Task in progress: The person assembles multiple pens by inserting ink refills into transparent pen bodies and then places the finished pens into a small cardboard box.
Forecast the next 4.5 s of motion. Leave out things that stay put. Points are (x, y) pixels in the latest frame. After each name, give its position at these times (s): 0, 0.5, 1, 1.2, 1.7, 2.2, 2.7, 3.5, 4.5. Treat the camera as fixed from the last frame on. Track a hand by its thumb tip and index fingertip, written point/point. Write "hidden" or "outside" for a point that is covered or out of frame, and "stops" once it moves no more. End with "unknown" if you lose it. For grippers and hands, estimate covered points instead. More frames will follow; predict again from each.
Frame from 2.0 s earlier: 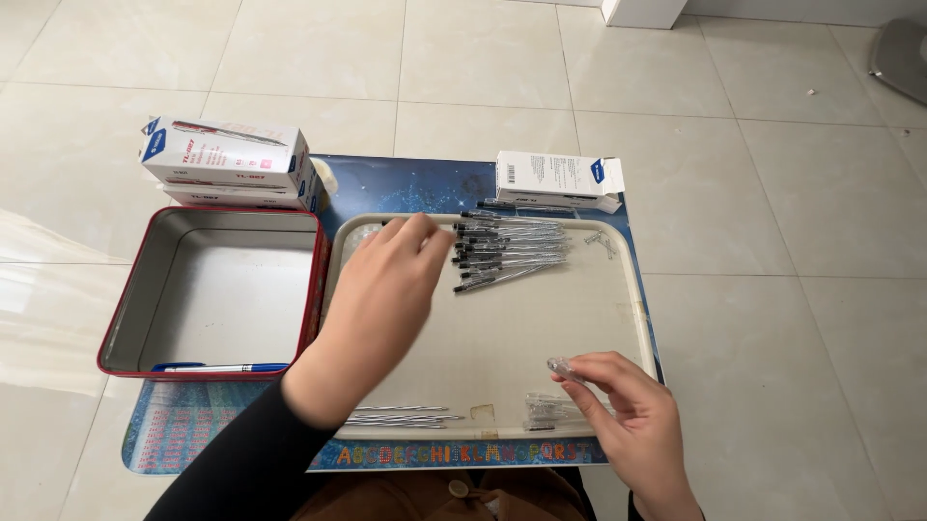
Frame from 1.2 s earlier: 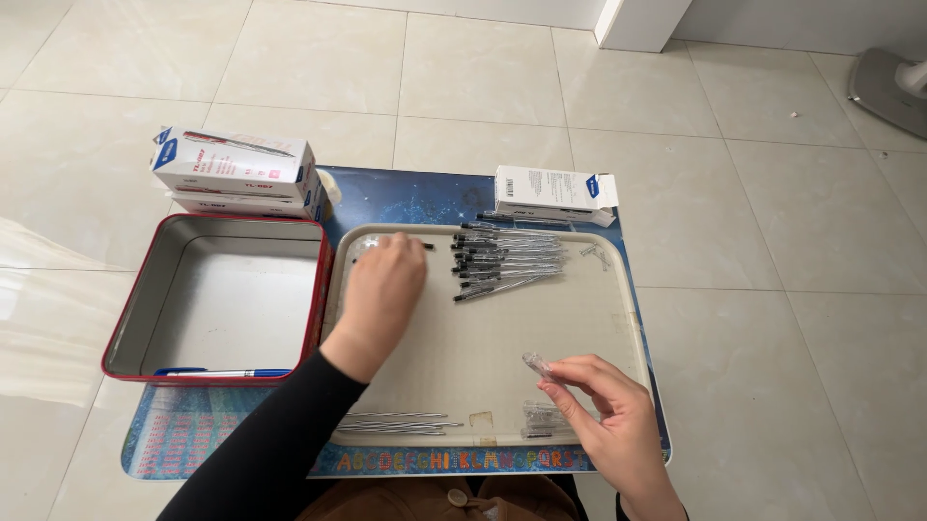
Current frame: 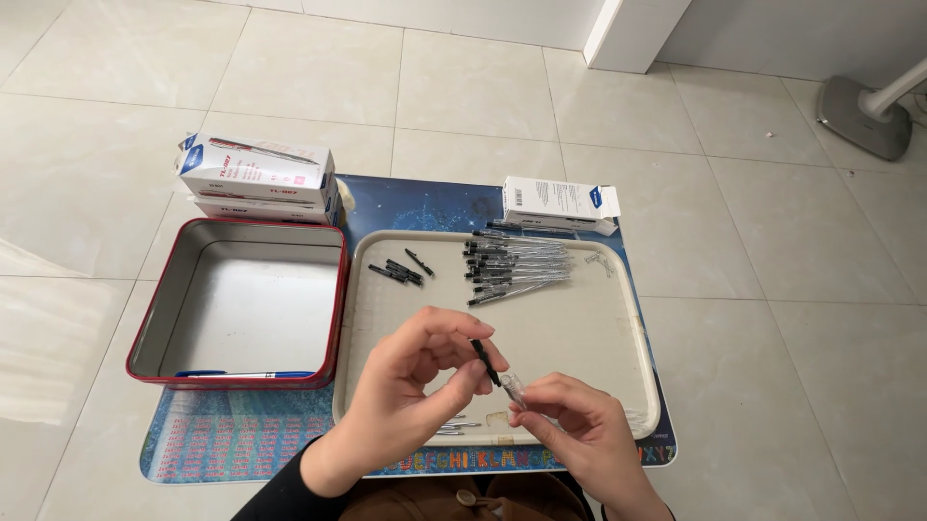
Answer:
clear pen barrel: (516, 392) (506, 395) (520, 387) (520, 386) (515, 379) (517, 380) (516, 378) (532, 382) hidden
black pen plunger: (485, 362) (480, 365) (496, 372) (483, 363) (457, 345) (470, 354) (468, 352) (511, 370) hidden
left hand: (481, 368)/(487, 339) (476, 366)/(484, 343) (481, 381)/(488, 360) (466, 362)/(470, 349) (432, 346)/(427, 339) (438, 348)/(433, 344) (438, 345)/(435, 341) (488, 374)/(494, 366) (407, 311)/(418, 294)
right hand: (519, 416)/(510, 402) (511, 419)/(499, 407) (521, 409)/(514, 387) (524, 401)/(517, 378) (530, 396)/(521, 372) (528, 398)/(518, 374) (528, 397)/(517, 372) (536, 390)/(524, 366) (549, 264)/(542, 252)

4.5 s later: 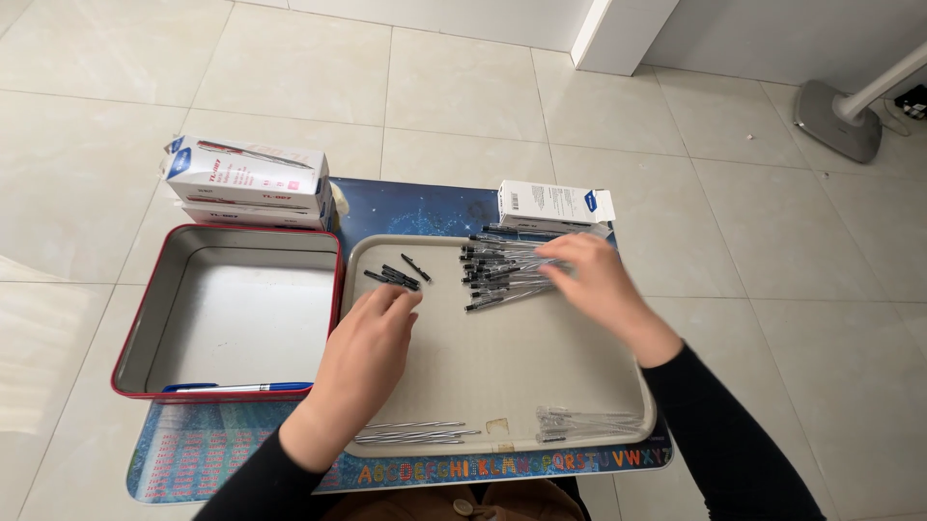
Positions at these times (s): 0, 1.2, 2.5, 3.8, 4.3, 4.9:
ink refill: hidden hidden hidden (531, 428) (530, 425) (493, 414)
small metal spring: hidden hidden hidden (559, 396) (555, 398) (510, 400)
left hand: (403, 319)/(414, 302) (406, 282)/(417, 286) (416, 412)/(401, 426) (513, 456)/(540, 421) (510, 454)/(534, 425) (487, 433)/(504, 409)
right hand: (544, 268)/(537, 255) (584, 432)/(576, 415) (590, 268)/(603, 262) (557, 401)/(548, 412) (553, 405)/(542, 411) (599, 409)/(583, 386)

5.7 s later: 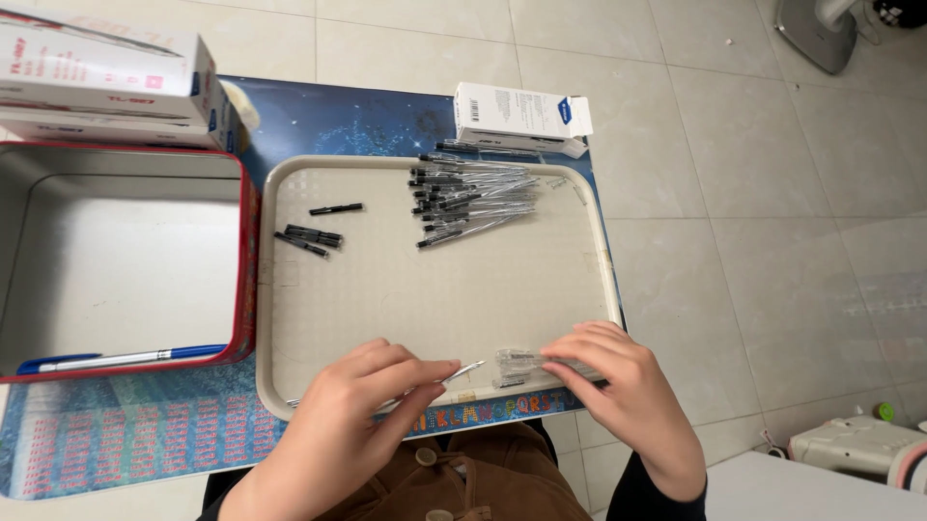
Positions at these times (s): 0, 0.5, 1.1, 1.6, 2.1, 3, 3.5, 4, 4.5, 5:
ink refill: (449, 376) (476, 376) hidden hidden hidden hidden hidden hidden hidden hidden
clear pen barrel: (536, 356) (530, 365) (507, 385) (543, 353) (489, 365) (466, 375) (464, 369) (507, 290) (493, 171) (449, 268)
black pen plunger: (301, 245) (301, 245) (301, 245) (335, 292) (388, 365) (413, 352) (454, 364) (485, 281) (448, 165) (421, 272)
left hand: (437, 390)/(456, 370) (439, 383)/(463, 367) (487, 423)/(486, 338) (309, 271)/(325, 274) (372, 332)/(385, 309) (398, 329)/(390, 336) (445, 359)/(442, 352) (402, 355)/(400, 336) (359, 323)/(364, 329) (402, 288)/(399, 269)
right hand: (544, 368)/(541, 358) (540, 374)/(535, 366) (521, 383)/(512, 381) (547, 359)/(528, 351) (497, 371)/(479, 367) (479, 386)/(464, 375) (477, 377)/(463, 362) (511, 302)/(500, 296) (474, 179)/(470, 171) (459, 274)/(443, 259)

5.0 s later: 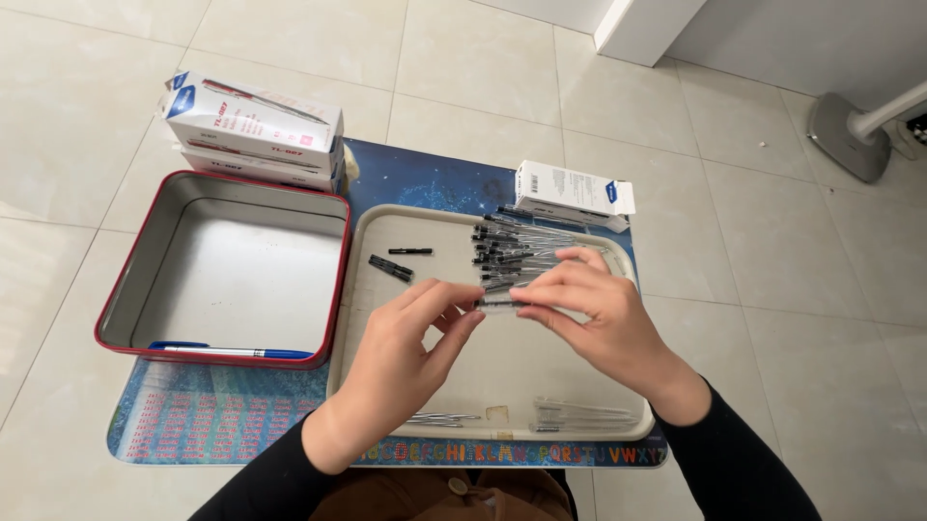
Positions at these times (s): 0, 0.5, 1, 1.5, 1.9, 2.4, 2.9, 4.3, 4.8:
clear pen barrel: (516, 305) (544, 260) hidden hidden hidden hidden hidden hidden hidden
ink refill: hidden hidden hidden hidden hidden hidden (536, 417) (507, 392) (499, 381)
small metal spring: hidden hidden hidden hidden hidden hidden (586, 382) (534, 370) (529, 374)
left hand: (477, 316)/(478, 300) (471, 319)/(470, 281) (449, 305)/(454, 295) (447, 322)/(448, 317) (414, 408)/(405, 411) (406, 410)/(393, 413) (501, 458)/(525, 425) (472, 429)/(494, 406) (458, 394)/(469, 386)
right hand: (520, 313)/(510, 298) (550, 267)/(538, 257) (574, 224)/(562, 217) (624, 269)/(623, 263) (620, 270)/(613, 262) (638, 270)/(623, 268) (582, 388)/(572, 385) (576, 405)/(567, 396) (570, 388)/(561, 375)

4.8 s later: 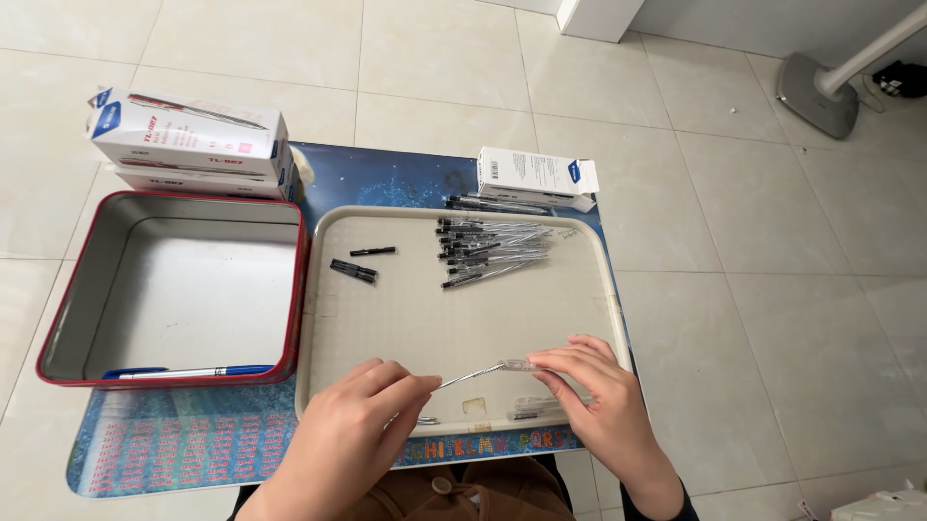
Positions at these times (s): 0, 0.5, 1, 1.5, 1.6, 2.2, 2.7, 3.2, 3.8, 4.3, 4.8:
clear pen barrel: (530, 366) (527, 371) (552, 353) (522, 362) (518, 364) (492, 382) (490, 377) (493, 365) (490, 366) (493, 366) (506, 368)
black pen plunger: (372, 250) (372, 250) (372, 250) (398, 285) (404, 294) (459, 370) (466, 367) (461, 352) (445, 344) (455, 351) (483, 360)
left hand: (423, 396)/(434, 386) (423, 388)/(436, 381) (365, 288)/(391, 274) (400, 257)/(415, 261) (444, 273)/(447, 265) (451, 363)/(443, 349) (456, 364)/(446, 356) (450, 354)/(438, 358) (429, 341)/(415, 337) (442, 350)/(432, 346) (467, 364)/(470, 357)
right hand: (539, 376)/(528, 364) (538, 377)/(531, 366) (555, 372)/(553, 359) (544, 384)/(535, 371) (540, 387)/(531, 374) (505, 402)/(497, 391) (503, 400)/(497, 384) (508, 386)/(499, 372) (504, 387)/(495, 372) (502, 383)/(495, 367) (506, 381)/(504, 358)

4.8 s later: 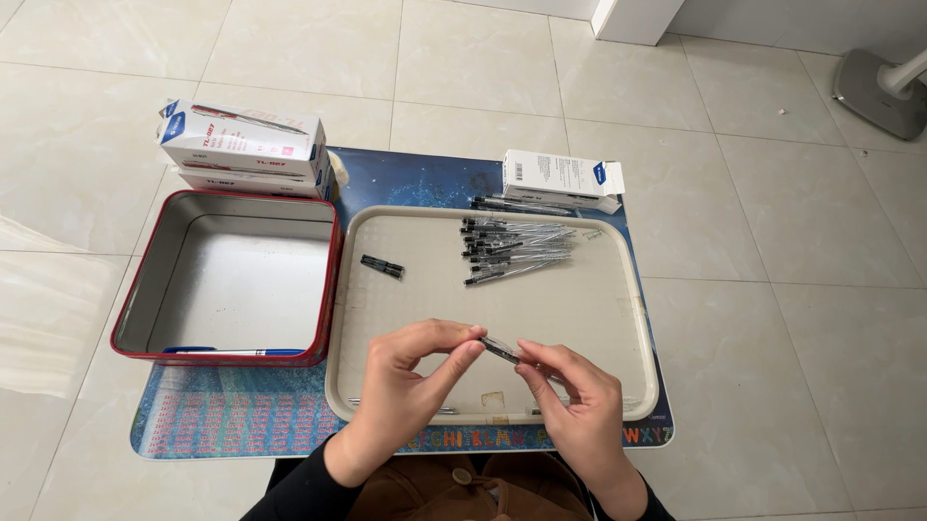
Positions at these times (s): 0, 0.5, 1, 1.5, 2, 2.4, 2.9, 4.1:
clear pen barrel: (521, 360) (551, 303) (555, 291) stops
black pen plunger: (498, 350) (520, 296) (523, 289) stops
ink refill: hidden hidden hidden hidden (434, 406) (434, 396) (432, 393) (523, 383)
small metal spring: hidden hidden hidden hidden hidden hidden (608, 250) (558, 355)
left hand: (480, 351)/(483, 344) (414, 311)/(418, 294) (382, 292)/(396, 276) (404, 322)/(412, 315) (416, 407)/(401, 405) (391, 392)/(400, 401) (403, 388)/(399, 398) (487, 410)/(520, 388)
right hand: (520, 372)/(518, 349) (549, 317)/(542, 300) (578, 266)/(568, 261) (613, 246)/(601, 236) (604, 243)/(600, 241) (610, 248)/(605, 253) (621, 262)/(609, 253) (555, 362)/(550, 367)

